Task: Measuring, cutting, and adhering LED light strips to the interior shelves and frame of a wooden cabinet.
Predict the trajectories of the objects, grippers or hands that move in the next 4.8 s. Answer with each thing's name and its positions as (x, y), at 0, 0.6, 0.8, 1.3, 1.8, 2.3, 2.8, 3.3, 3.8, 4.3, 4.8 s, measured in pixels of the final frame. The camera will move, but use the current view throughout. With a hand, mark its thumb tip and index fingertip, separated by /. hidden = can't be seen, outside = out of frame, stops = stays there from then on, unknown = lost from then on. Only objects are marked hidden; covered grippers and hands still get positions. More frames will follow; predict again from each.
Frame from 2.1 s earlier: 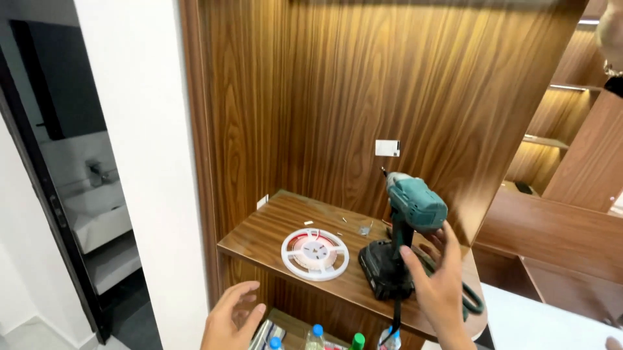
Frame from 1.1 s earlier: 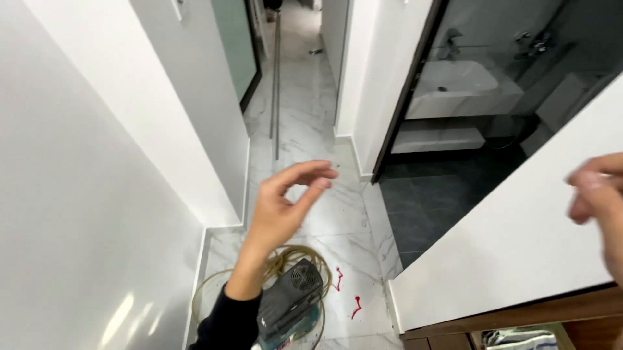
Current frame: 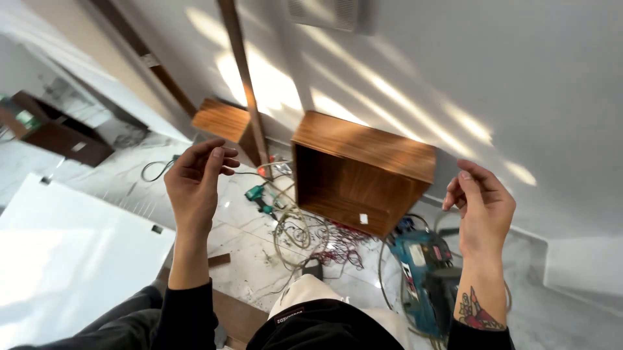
left hand: (219, 149)/(225, 143) (9, 134)/(14, 130) outside outside outside outside outside outside outside outside outside
right hand: (463, 174)/(456, 165) (240, 100)/(236, 98) (193, 77)/(190, 76) (0, 23)/outside outside outside outside outside outside outside outside

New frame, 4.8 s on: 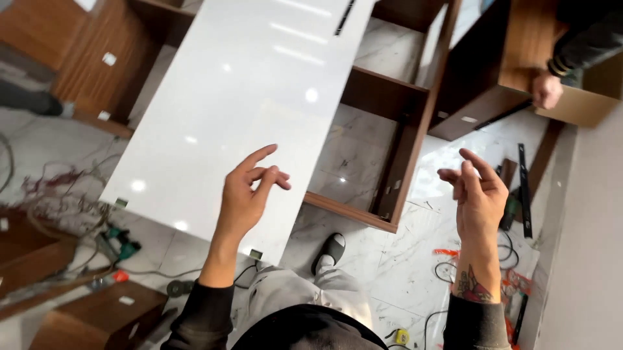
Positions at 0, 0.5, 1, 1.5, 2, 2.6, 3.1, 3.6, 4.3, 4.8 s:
left hand: (271, 170)/(269, 145) (143, 264)/(144, 240) outside outside outside outside outside outside outside unknown
right hand: (457, 168)/(457, 150) (202, 190)/(197, 171) outside outside outside outside outside outside outside outside

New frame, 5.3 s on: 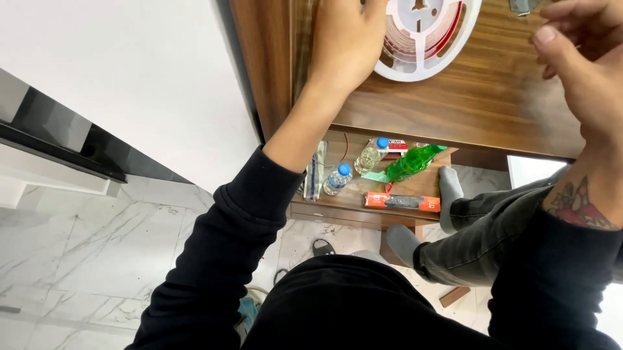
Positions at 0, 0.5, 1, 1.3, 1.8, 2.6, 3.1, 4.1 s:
white plastic reel of LED strip: (422, 17) (409, 31) (409, 31) (403, 85) (425, 160) (303, 241) (311, 188) (243, 211)
left hand: outside (391, 91)/(391, 62) (362, 137)/(366, 118) (344, 140)/(351, 124) (357, 194)/(356, 159) (218, 224)/(271, 209) (265, 275)/(268, 240) (90, 272)/(86, 252)
right hand: (534, 37)/(540, 22) (363, 200)/(359, 193) (390, 140)/(402, 65) (403, 144)/(408, 95) (467, 175)/(460, 157) (320, 233)/(323, 231) (329, 178)/(331, 185) (269, 234)/(261, 192)

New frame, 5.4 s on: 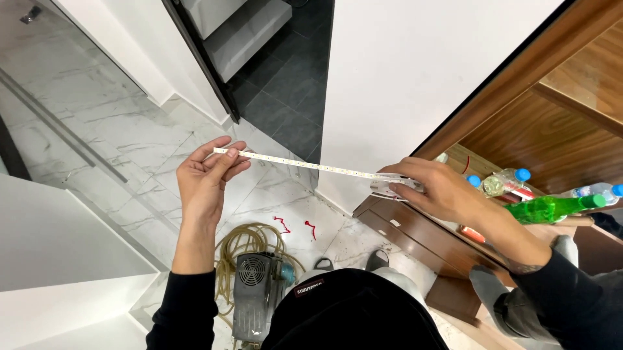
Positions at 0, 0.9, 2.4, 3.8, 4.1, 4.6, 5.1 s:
white plastic reel of LED strip: (397, 187) (337, 234) (325, 281) (296, 279) (305, 265) (298, 257) (426, 216)
left hand: (235, 153)/(229, 141) (305, 181)/(292, 170) (364, 248)/(356, 256) (338, 247)/(329, 266) (335, 238)/(327, 259) (345, 211)/(340, 237) (463, 157)/(455, 186)
right hand: (391, 188)/(378, 175) (339, 217)/(340, 196) (368, 215)/(366, 221) (463, 200)/(454, 200) (477, 187)/(469, 191) (523, 113)/(525, 109) outside

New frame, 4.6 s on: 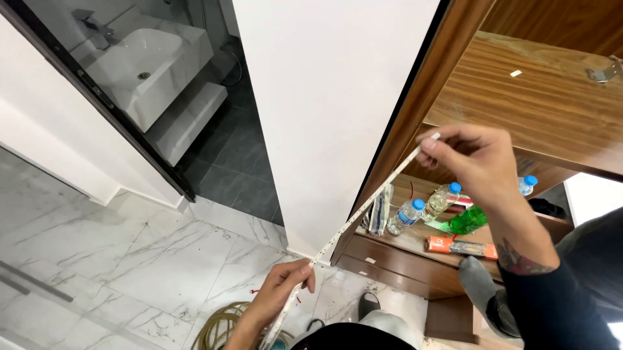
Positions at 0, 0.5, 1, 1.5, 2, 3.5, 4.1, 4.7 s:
white plastic reel of LED strip: (274, 327) (376, 249) (306, 189) (314, 309) (325, 291) outside outside outside
left hand: (311, 264)/(312, 291) (394, 188)/(396, 214) (357, 114)/(348, 150) (349, 254)/(350, 277) (289, 245)/(307, 252) outside outside (521, 319)/(516, 314)
right hand: (422, 144)/(423, 141) outside outside (431, 257)/(427, 253) (317, 310)/(320, 286) outside outside outside

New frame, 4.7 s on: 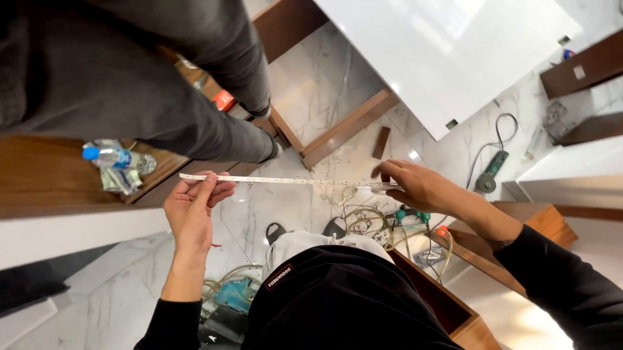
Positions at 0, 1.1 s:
white plastic reel of LED strip: (386, 187) (96, 245)
left hand: (212, 177)/(210, 174) outside
right hand: (389, 193)/(379, 179) (90, 251)/(76, 236)

